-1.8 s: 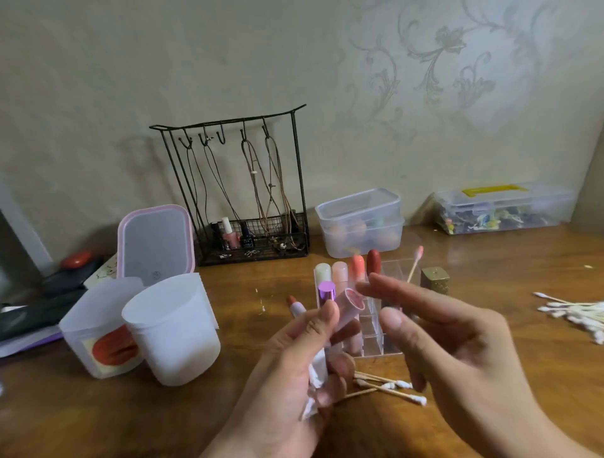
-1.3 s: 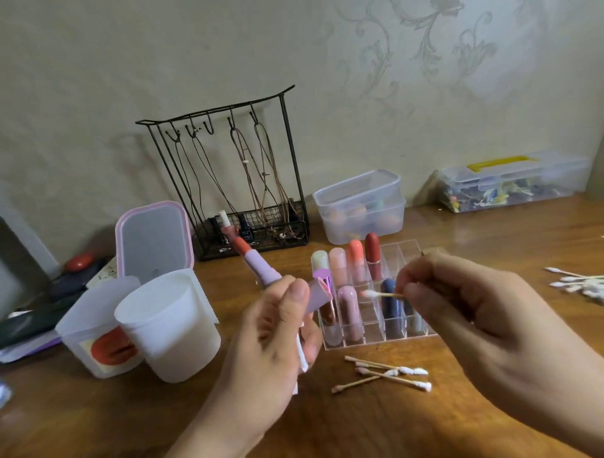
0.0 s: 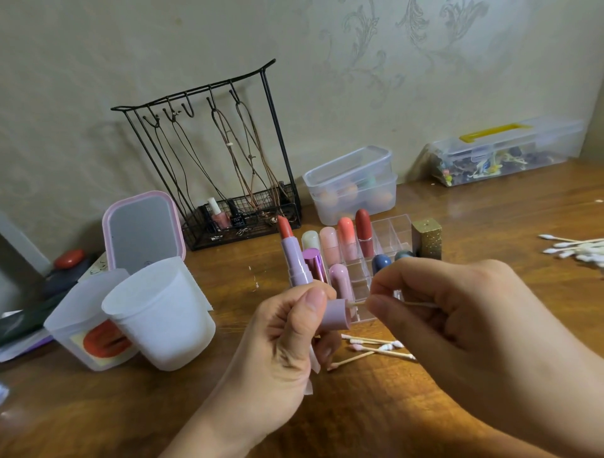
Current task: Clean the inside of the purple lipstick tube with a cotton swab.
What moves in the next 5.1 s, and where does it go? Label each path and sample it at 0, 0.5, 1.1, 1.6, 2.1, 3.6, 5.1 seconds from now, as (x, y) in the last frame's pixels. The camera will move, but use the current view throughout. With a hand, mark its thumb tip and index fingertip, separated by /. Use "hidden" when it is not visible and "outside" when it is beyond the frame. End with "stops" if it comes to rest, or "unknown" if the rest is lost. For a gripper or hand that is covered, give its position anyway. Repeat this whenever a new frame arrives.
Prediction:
open lilac lipstick with red tip: (295, 260) (287, 258) (296, 265) (301, 268) (294, 265) (294, 269) (267, 252)
lilac lipstick cap tube: (333, 315) (327, 314) (328, 318) (331, 319) (327, 317) (332, 327) (310, 307)
crumpled white tissue: (312, 366) (311, 364) (313, 369) (315, 373) (315, 368) hidden (299, 355)
wooden cotton swab with red-stained tip: (401, 303) (398, 326) (353, 322) (385, 311) (386, 311) hidden (341, 326)
left hand: (318, 306)/(351, 338) (304, 267)/(346, 316) (316, 267)/(354, 334) (320, 281)/(365, 340) (313, 287)/(362, 314) (316, 285)/(363, 322) (296, 265)/(317, 319)
right hand: (364, 310)/(378, 321) (354, 333)/(361, 346) (356, 327)/(359, 336) (363, 313)/(365, 320) (354, 317)/(366, 325) (345, 353)/(353, 376) (347, 336)/(372, 366)

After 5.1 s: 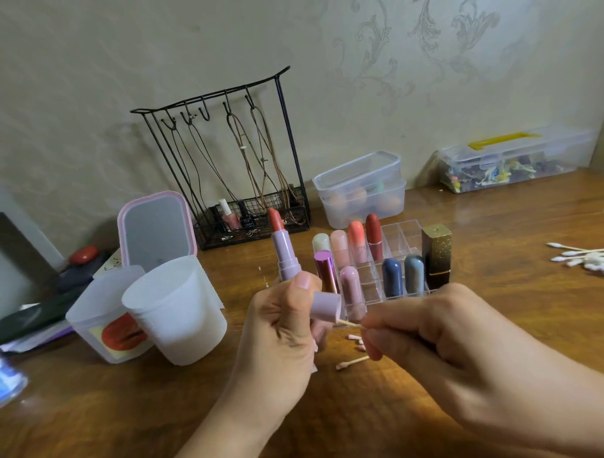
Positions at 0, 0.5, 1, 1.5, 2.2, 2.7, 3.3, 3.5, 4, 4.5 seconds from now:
open lilac lipstick with red tip: (285, 252) (285, 256) (311, 260) (307, 256) (281, 248) (274, 245) (307, 256) (317, 259) (355, 272) (342, 269)
lilac lipstick cap tube: (325, 306) (327, 310) (353, 322) (356, 320) (326, 273) (312, 270) (354, 297) (362, 296) (408, 322) (406, 318)
crumpled white tissue: (314, 351) hidden hidden hidden (301, 353) (287, 349) (312, 371) (325, 376) (371, 397) (364, 394)
wooden cotton swab with red-stained tip: (355, 325) (358, 329) hidden hidden (391, 271) (380, 334) (398, 342) stops
left hand: (314, 266)/(330, 318) (308, 261)/(336, 313) (337, 292)/(350, 302) (343, 290)/(344, 327) (314, 275)/(341, 274) (318, 288)/(323, 261) (364, 329)/(354, 290) (376, 338)/(357, 292) (436, 393)/(388, 316) (442, 387)/(390, 312)
right hand: (361, 334)/(384, 363) (371, 340)/(393, 366) (367, 329)/(379, 356) (365, 321)/(381, 358) (410, 284)/(386, 303) (369, 331)/(356, 317) (430, 248)/(435, 258) outside outside/(601, 251) outside/(602, 244)

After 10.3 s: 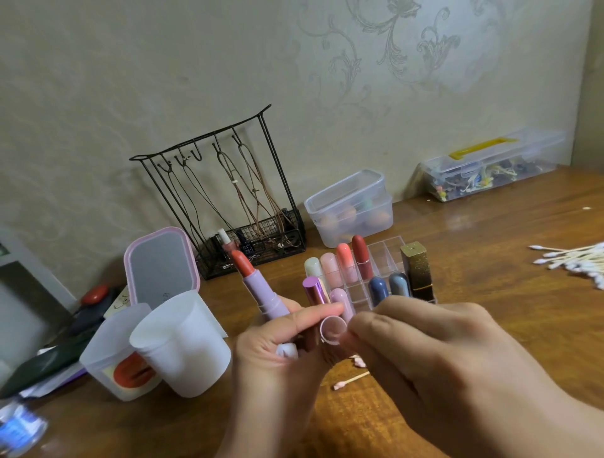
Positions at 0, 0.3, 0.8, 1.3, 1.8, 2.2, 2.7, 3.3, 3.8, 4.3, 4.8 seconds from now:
open lilac lipstick with red tip: hidden (266, 295) (268, 294) (275, 294) (260, 290) (251, 288) (251, 288) (285, 296) (280, 294) stops
lilac lipstick cap tube: hidden (334, 333) (336, 333) (339, 333) (321, 326) (314, 320) (315, 317) (349, 335) (344, 329) stops
crumpled white tissue: hidden (288, 351) (289, 352) (293, 353) (279, 344) (272, 341) (274, 346) (304, 361) (301, 359) stops
wooden cotton swab: hidden (337, 340) (355, 323) (374, 304) (395, 283) (378, 353) (385, 361) (385, 361) (385, 361) (385, 361) hidden
wooden cotton swab: hidden hidden hidden hidden hidden hidden hidden hidden hidden (364, 328) (351, 331)

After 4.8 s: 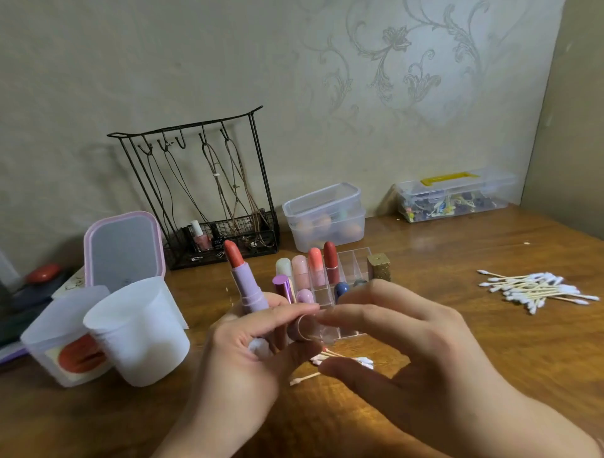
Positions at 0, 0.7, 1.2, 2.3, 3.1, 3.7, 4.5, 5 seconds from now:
open lilac lipstick with red tip: (248, 286) (253, 289) (261, 293) (270, 297) (236, 285) (259, 294) (250, 291) (263, 294)
lilac lipstick cap tube: (305, 328) (308, 332) (311, 335) (313, 338) (296, 320) (307, 335) (295, 331) (310, 341)
crumpled white tissue: (259, 348) (262, 351) (268, 354) (274, 356) (250, 337) (266, 351) (256, 346) (267, 353)
wooden cotton swab: (313, 324) (323, 330) (329, 334) (337, 334) (343, 302) (331, 324) (335, 339) (332, 331)
left hand: (321, 354)/(328, 316) (338, 348)/(329, 315) (322, 351)/(324, 301) (324, 355)/(338, 339) (317, 339)/(317, 301) (321, 353)/(331, 336) (312, 350)/(319, 330) (322, 362)/(330, 335)
right hand: (323, 364)/(316, 315) (336, 330)/(328, 317) (354, 360)/(349, 345) (341, 341)/(350, 355) (369, 291)/(364, 294) (339, 335)/(337, 344) (352, 343)/(356, 364) (330, 344)/(329, 353)

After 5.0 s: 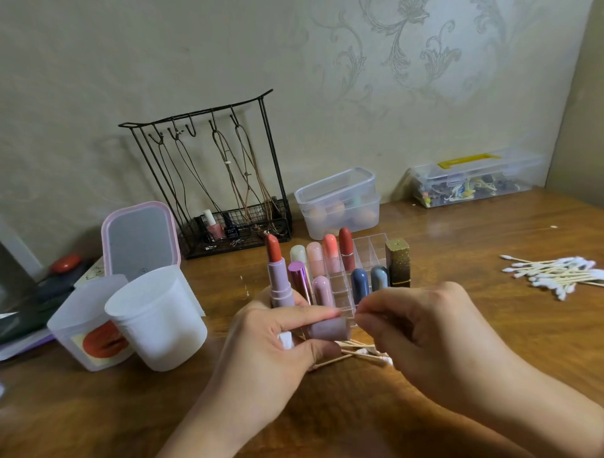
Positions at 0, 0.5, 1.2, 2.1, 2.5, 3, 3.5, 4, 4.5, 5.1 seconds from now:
open lilac lipstick with red tip: (279, 281) (281, 281) (265, 276) (269, 275) (269, 277) (281, 283) (281, 283) (260, 272) (261, 274) (268, 276)
lilac lipstick cap tube: (328, 328) (329, 327) (321, 318) (328, 329) (328, 331) (333, 329) (332, 329) (315, 320) (320, 317) (321, 325)
crumpled white tissue: (285, 340) (287, 340) (274, 328) (280, 333) (279, 333) (283, 339) (282, 340) (267, 327) (268, 330) (273, 333)
wooden cotton swab: (352, 318) (352, 320) (341, 328) (339, 338) (332, 341) (346, 326) (348, 320) (396, 271) (353, 305) (349, 327)
left hand: (341, 349)/(349, 322) (341, 348)/(343, 311) (346, 337)/(344, 312) (349, 339)/(347, 325) (349, 338)/(348, 322) (340, 349)/(351, 322) (337, 347)/(353, 323) (337, 348)/(332, 310) (337, 346)/(334, 306) (334, 340)/(335, 311)
right hand: (350, 331)/(349, 340) (355, 322)/(350, 333) (351, 324)/(336, 312) (343, 335)/(336, 334) (344, 337)/(338, 337) (361, 321)/(355, 328) (363, 318)/(358, 322) (407, 261)/(402, 281) (363, 302)/(361, 313) (357, 336)/(360, 353)

